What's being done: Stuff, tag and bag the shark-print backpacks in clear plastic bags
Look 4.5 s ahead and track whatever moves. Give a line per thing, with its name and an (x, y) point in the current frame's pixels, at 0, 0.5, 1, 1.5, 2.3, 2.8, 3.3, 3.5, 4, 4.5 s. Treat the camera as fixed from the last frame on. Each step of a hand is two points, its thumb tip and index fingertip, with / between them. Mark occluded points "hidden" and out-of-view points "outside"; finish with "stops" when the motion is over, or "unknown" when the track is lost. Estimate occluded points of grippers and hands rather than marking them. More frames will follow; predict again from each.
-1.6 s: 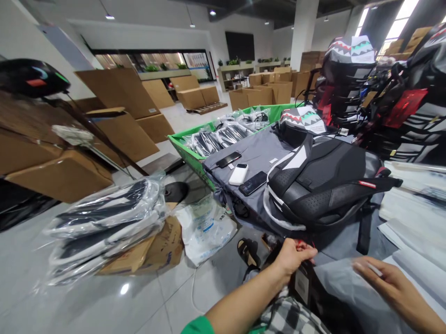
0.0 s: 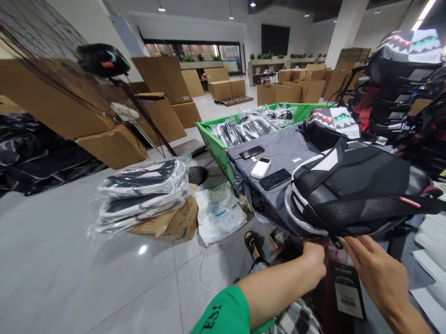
white tissue paper sheet: (341, 260) (334, 266) (341, 263) (375, 304) (354, 274) (367, 295) (366, 293) (366, 294) (371, 299) (362, 301)
black and red hang tag: (346, 295) (330, 287) (327, 286) (332, 286) (342, 285) (337, 291) (344, 291) (345, 291) (340, 292) (337, 292)
left hand: (330, 233)/(326, 238) (327, 237)/(324, 241) (328, 244)/(320, 240) (336, 242)/(335, 245) (339, 248)/(340, 244) (342, 251)/(334, 252) (340, 252)/(328, 250) (340, 251)/(330, 250) (348, 253)/(339, 251) (344, 253)/(339, 250)
right hand: (346, 244)/(344, 242) (330, 252)/(327, 245) (334, 246)/(338, 241) (328, 247)/(330, 245) (338, 240)/(335, 244) unknown

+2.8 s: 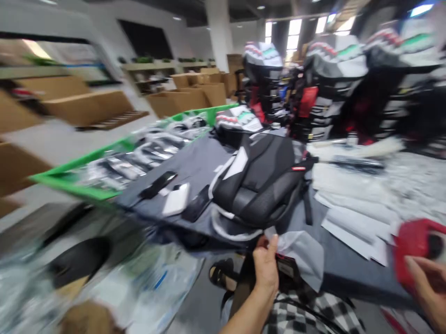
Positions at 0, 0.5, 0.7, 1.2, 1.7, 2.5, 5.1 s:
black and white backpack: (259, 187) (259, 187) (259, 187) (259, 187) (259, 187) (259, 187) (276, 183)
white tissue paper sheet: (303, 255) (304, 252) (304, 252) (304, 262) (300, 268) (297, 263) hidden
left hand: (277, 235)/(275, 236) (277, 235)/(272, 237) (276, 235)/(272, 236) (280, 234)/(277, 233) (277, 237)/(276, 233) (270, 234)/(274, 237) (235, 135)/(231, 142)

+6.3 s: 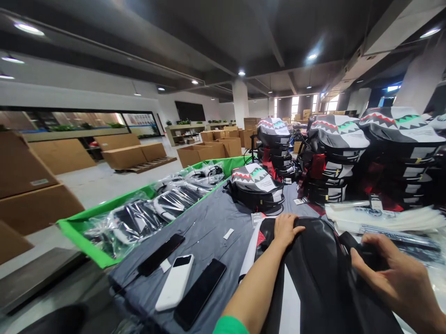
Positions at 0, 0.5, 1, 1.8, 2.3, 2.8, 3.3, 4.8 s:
black and white backpack: (317, 283) (311, 282) (302, 271) (298, 300) (300, 288) (296, 270) (300, 287) (304, 292)
left hand: (303, 228)/(298, 218) (344, 245)/(344, 244) unknown
right hand: (350, 250)/(357, 247) (367, 220)/(370, 217) (309, 225)/(311, 224) (305, 248)/(301, 242) (296, 229)/(296, 226) (310, 229)/(302, 221) (307, 276)/(300, 257) outside

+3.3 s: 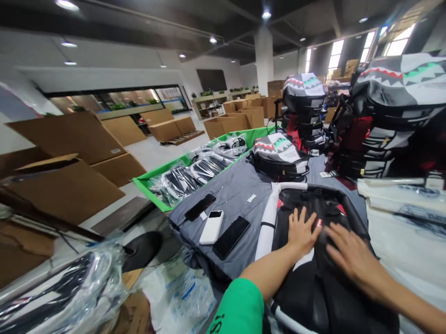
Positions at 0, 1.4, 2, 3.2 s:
black and white backpack: (317, 250) (321, 255) (328, 285) (334, 265)
left hand: (321, 226)/(315, 213) (303, 256)/(309, 245) (332, 301)/(326, 272) (336, 269)/(325, 236)
right hand: (326, 243)/(320, 226) outside (337, 240)/(331, 222) (429, 225)/(436, 241)

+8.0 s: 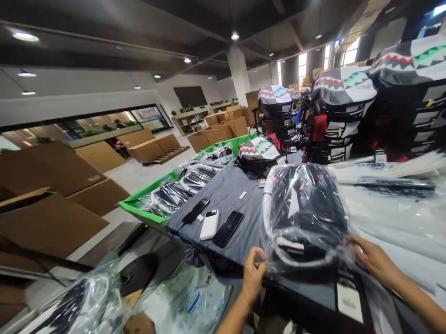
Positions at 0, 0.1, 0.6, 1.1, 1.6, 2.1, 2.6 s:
white tissue paper sheet: (380, 302) (380, 302) (380, 311) (375, 304) (378, 315) (368, 319) (349, 325)
black and red hang tag: (348, 297) (348, 297) (350, 289) (367, 294) (370, 304) (376, 322) hidden
clear plastic bag: (305, 227) (298, 219) (304, 222) stops
left hand: (261, 254)/(255, 256) (247, 249)/(242, 256) (347, 275)/(336, 267) (351, 279)/(344, 280) (356, 296)/(349, 313) (372, 301)/(382, 307) (351, 319)/outside
right hand: (356, 247)/(351, 245) (368, 241)/(364, 241) (359, 272)/(364, 281) (364, 303)/(370, 314) (370, 311)/(379, 324) (375, 328)/(364, 309) (375, 284)/(366, 264)

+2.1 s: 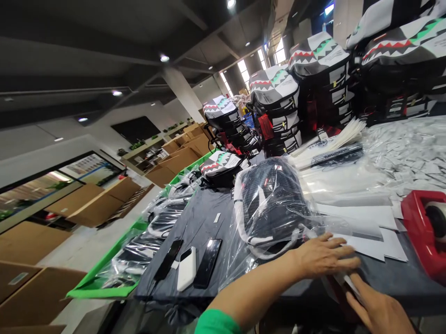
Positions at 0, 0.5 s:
white tissue paper sheet: (341, 283) (327, 300)
left hand: (340, 265)/(349, 265) (329, 291)/(338, 302)
right hand: (350, 286)/(340, 273) (335, 251)/(325, 236)

